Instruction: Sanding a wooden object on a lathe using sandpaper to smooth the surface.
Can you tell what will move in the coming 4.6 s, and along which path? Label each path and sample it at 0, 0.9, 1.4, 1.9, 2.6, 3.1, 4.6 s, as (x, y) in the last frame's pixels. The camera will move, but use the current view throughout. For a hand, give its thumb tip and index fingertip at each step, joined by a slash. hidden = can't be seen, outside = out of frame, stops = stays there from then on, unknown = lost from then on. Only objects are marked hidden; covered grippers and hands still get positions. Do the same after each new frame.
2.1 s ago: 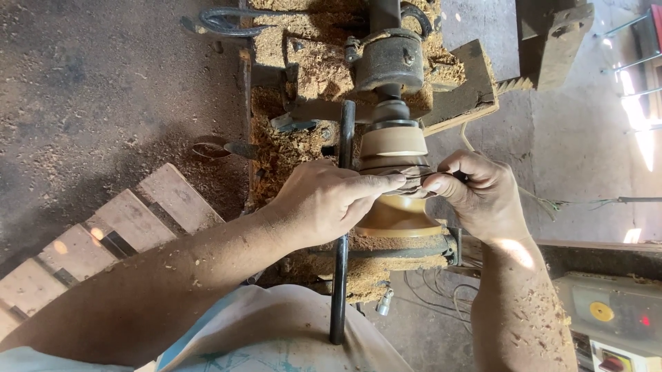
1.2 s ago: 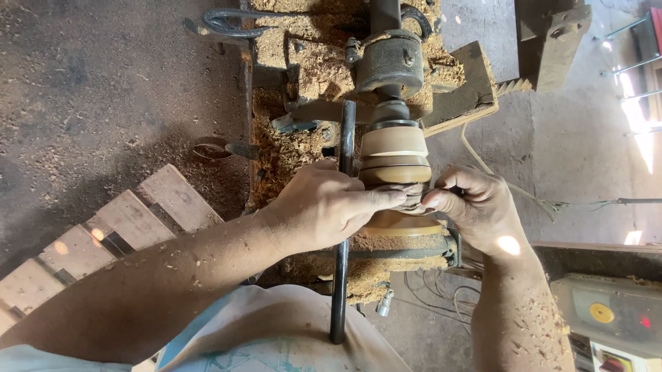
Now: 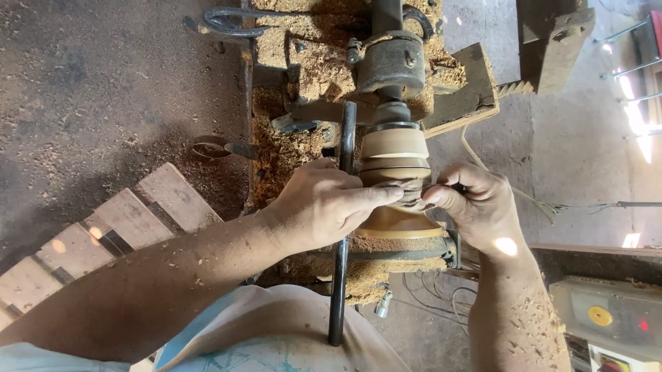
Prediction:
folded brown sandpaper: (411, 193) (409, 182) (410, 200) (409, 177) (406, 168) (406, 180) (402, 186)
left hand: (372, 196)/(396, 195) (372, 189)/(399, 184) (374, 202)/(403, 202) (370, 183)/(397, 174) (369, 175)/(390, 168) (379, 182)/(394, 176) (379, 187)/(375, 187)
right hand: (422, 191)/(431, 201) (421, 183)/(436, 186) (418, 199)/(432, 207) (422, 178)/(438, 187) (422, 164)/(433, 180) (426, 181)/(436, 193) (420, 182)/(425, 199)

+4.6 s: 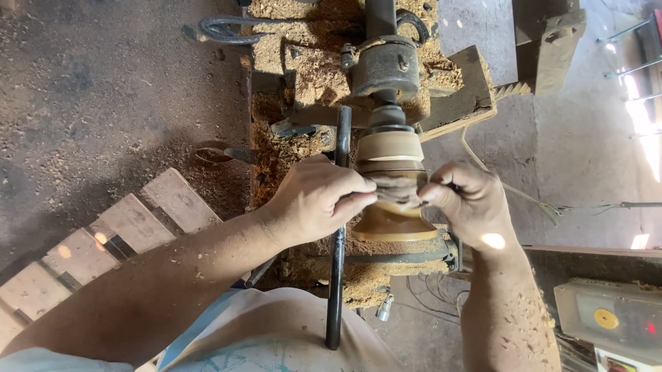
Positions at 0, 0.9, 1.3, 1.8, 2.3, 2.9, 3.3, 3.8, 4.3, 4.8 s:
folded brown sandpaper: (396, 190) (398, 205) (397, 183) (396, 178) (387, 170) (396, 173) (401, 168) (405, 167) stops
left hand: (373, 191)/(369, 191) (377, 207)/(370, 208) (372, 189)/(368, 193) (368, 183)/(363, 185) (353, 165)/(354, 171) (369, 167)/(368, 167) (371, 162)/(372, 162) (380, 161)/(373, 159) (386, 157)/(376, 156) (382, 157)/(371, 159)
right hand: (413, 186)/(419, 202) (418, 200)/(430, 218) (425, 182)/(429, 199) (422, 179)/(425, 196) (411, 158)/(424, 180) (417, 164)/(427, 192) (427, 161)/(434, 185) (427, 160)/(438, 187) (430, 158)/(441, 185) (426, 158)/(435, 185)

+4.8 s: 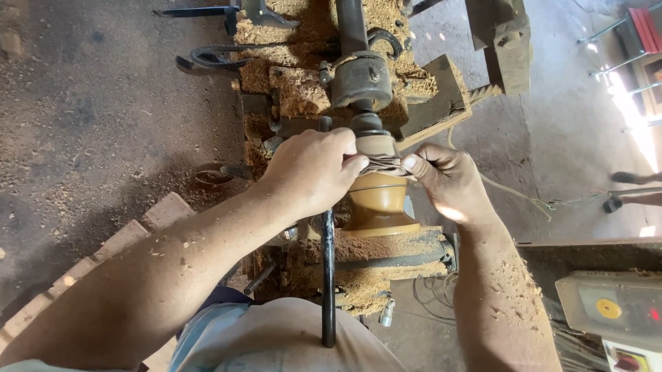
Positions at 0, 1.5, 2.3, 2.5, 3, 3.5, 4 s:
folded brown sandpaper: (385, 165) (382, 184) (385, 162) (384, 163) (379, 162) (375, 163) (373, 163)
left hand: (359, 157)/(350, 160) (353, 181)/(347, 186) (359, 151)/(350, 160) (359, 153)/(347, 161) (350, 155)/(341, 164) (350, 159)/(337, 160) (342, 167)/(337, 162)
right hand: (400, 156)/(412, 181) (397, 174)/(409, 198) (404, 155)/(413, 178) (403, 156)/(412, 179) (396, 158)/(404, 179) (394, 159)/(403, 178) (394, 153)/(401, 169)

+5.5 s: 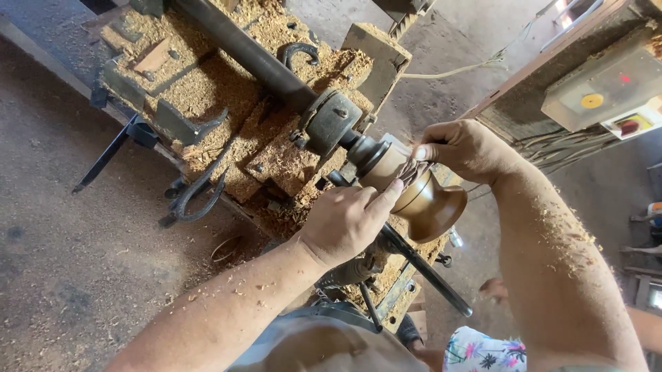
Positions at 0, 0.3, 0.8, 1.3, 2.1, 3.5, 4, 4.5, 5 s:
folded brown sandpaper: (410, 172) (412, 169) (414, 171) (431, 191) (414, 175) (426, 191) (418, 179) (415, 176) (396, 165)
left hand: (386, 210)/(406, 181) (386, 209)/(407, 180) (391, 202)/(413, 181) (404, 216)/(429, 206) (402, 202)/(420, 187) (399, 216)/(427, 206) (393, 211)/(419, 194) (384, 205)/(411, 187) (374, 198)/(403, 170)
right hand: (411, 154)/(421, 160) (413, 154)/(422, 158) (420, 156)/(430, 159) (444, 177)/(449, 177) (423, 159)/(426, 160) (431, 175)/(439, 175) (424, 164)/(435, 166) (419, 155)/(433, 155) (406, 149)/(423, 147)

